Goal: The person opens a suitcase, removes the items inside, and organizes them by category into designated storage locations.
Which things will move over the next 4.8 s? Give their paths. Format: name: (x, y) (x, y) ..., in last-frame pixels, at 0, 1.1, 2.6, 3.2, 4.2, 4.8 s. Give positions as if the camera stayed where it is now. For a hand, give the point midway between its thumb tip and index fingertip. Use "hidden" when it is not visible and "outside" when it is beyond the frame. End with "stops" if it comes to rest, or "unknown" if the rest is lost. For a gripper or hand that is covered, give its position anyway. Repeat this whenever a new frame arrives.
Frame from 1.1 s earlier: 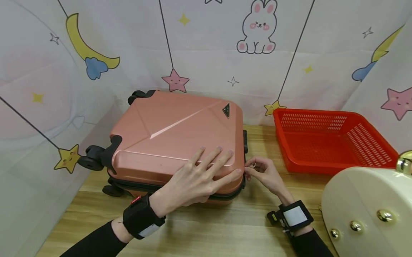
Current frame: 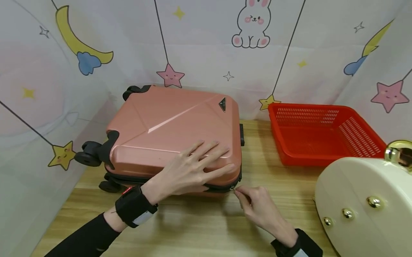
left hand: (215, 177) (205, 170) (202, 167) (205, 161) (202, 168) (220, 175)
right hand: (231, 195) (238, 186) (239, 156) (240, 159) (236, 163) (235, 182)

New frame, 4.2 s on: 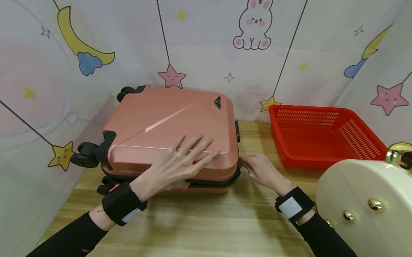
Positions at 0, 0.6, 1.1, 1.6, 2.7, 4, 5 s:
pink hard-shell suitcase: (171, 136) (170, 137) (171, 138) (169, 137) (162, 135) stops
left hand: (203, 169) (221, 177) (222, 169) (219, 178) (212, 174) (211, 174) (209, 177)
right hand: (237, 165) (235, 184) (232, 195) (237, 174) (228, 163) (227, 167) (224, 157)

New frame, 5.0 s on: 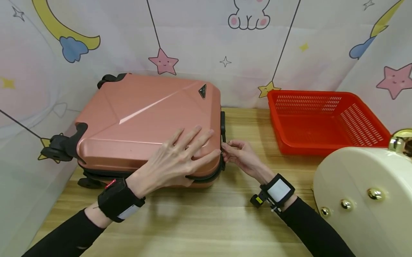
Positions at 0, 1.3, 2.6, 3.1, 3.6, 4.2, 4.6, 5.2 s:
left hand: (202, 167) (205, 162) (205, 164) (192, 165) (178, 150) (178, 153) (170, 155) (175, 158)
right hand: (219, 146) (222, 170) (224, 155) (224, 153) (223, 175) (216, 178) (221, 145) (220, 147)

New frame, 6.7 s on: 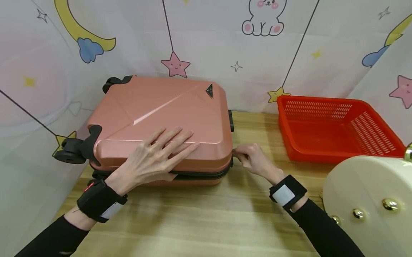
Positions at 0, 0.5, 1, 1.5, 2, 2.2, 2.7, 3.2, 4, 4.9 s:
left hand: (184, 163) (183, 162) (194, 188) (204, 184) stops
right hand: (229, 155) (227, 175) (226, 176) (225, 176) (230, 156) (229, 165) (229, 155) (226, 159) (224, 176) (227, 156)

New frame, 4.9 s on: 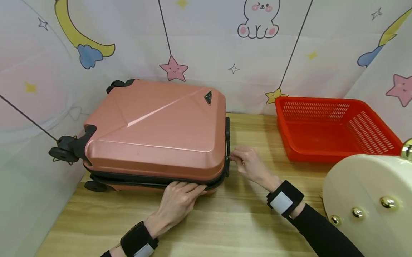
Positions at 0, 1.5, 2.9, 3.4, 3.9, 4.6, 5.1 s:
left hand: (201, 187) (200, 185) (198, 157) (198, 160) (201, 170) (206, 163) (211, 167)
right hand: (225, 158) (226, 156) (227, 167) (230, 158) (229, 163) (228, 168) (229, 159)

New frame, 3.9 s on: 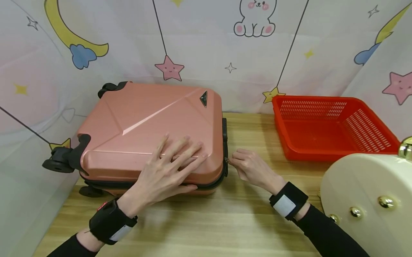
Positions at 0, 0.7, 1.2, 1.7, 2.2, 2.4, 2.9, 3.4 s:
left hand: (198, 172) (203, 164) (208, 168) (210, 166) (207, 172) (207, 172) (209, 165) (208, 169)
right hand: (227, 163) (226, 169) (227, 159) (225, 165) (224, 155) (224, 155) (224, 158) (228, 156)

